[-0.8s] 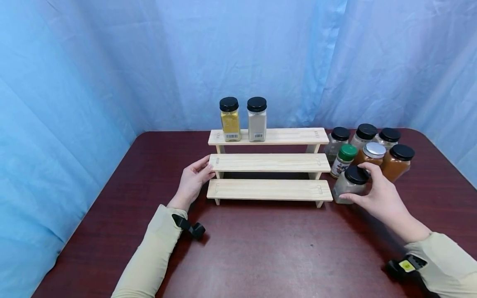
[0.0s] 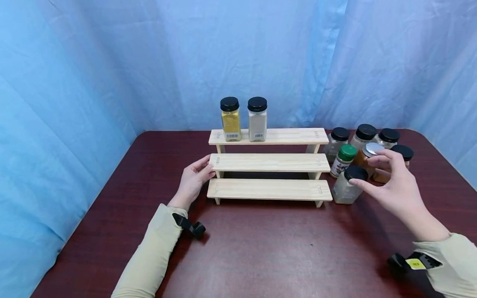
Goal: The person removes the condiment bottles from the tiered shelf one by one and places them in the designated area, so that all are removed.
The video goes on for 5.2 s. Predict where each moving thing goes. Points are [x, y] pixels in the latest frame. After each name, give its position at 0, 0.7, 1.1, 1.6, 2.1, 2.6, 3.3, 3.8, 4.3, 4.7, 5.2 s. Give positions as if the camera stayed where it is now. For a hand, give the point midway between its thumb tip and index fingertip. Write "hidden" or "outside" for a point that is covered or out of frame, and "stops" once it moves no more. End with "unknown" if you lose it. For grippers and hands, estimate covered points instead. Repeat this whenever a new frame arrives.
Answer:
right hand: [365, 166] [341, 168] [310, 166] [287, 155] [279, 131] [272, 120] [263, 116] stops

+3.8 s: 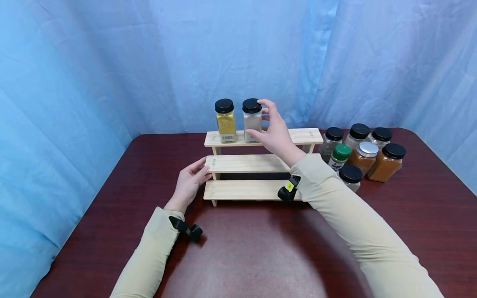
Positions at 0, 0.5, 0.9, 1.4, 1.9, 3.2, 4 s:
white powder jar with black lid: [253, 120] [252, 121] [252, 120] [252, 121] [256, 122] [274, 146] [310, 155]
right hand: [256, 116] [255, 116] [254, 117] [254, 118] [258, 119] [282, 143] [318, 152]

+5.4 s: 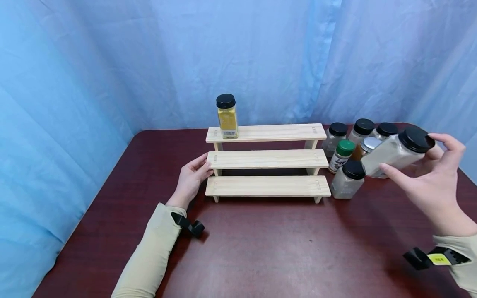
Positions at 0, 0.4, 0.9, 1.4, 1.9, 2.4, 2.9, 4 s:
white powder jar with black lid: [396, 152] [401, 157] [392, 170] [384, 175] [380, 178] stops
right hand: [405, 150] [409, 153] [396, 164] [391, 169] [386, 172] [382, 176] [383, 176] [403, 159]

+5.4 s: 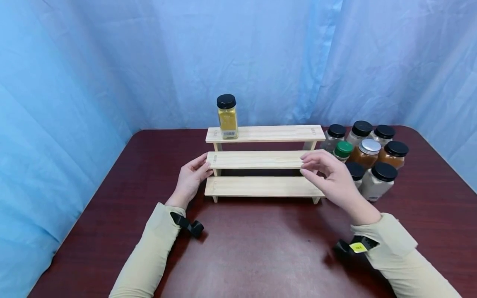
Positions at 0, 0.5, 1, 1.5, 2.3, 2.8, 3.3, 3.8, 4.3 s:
yellow spice jar with black lid: [227, 117] [227, 117] [227, 117] [227, 117] [227, 117] [227, 118] [238, 124] [243, 141] [250, 156]
right hand: [304, 166] [266, 142] [242, 117] [229, 112] [228, 112] [228, 115] [241, 120] [250, 138] [257, 154]

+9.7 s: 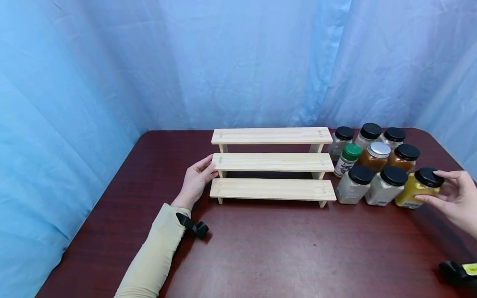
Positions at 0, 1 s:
right hand: [426, 180] [451, 156]

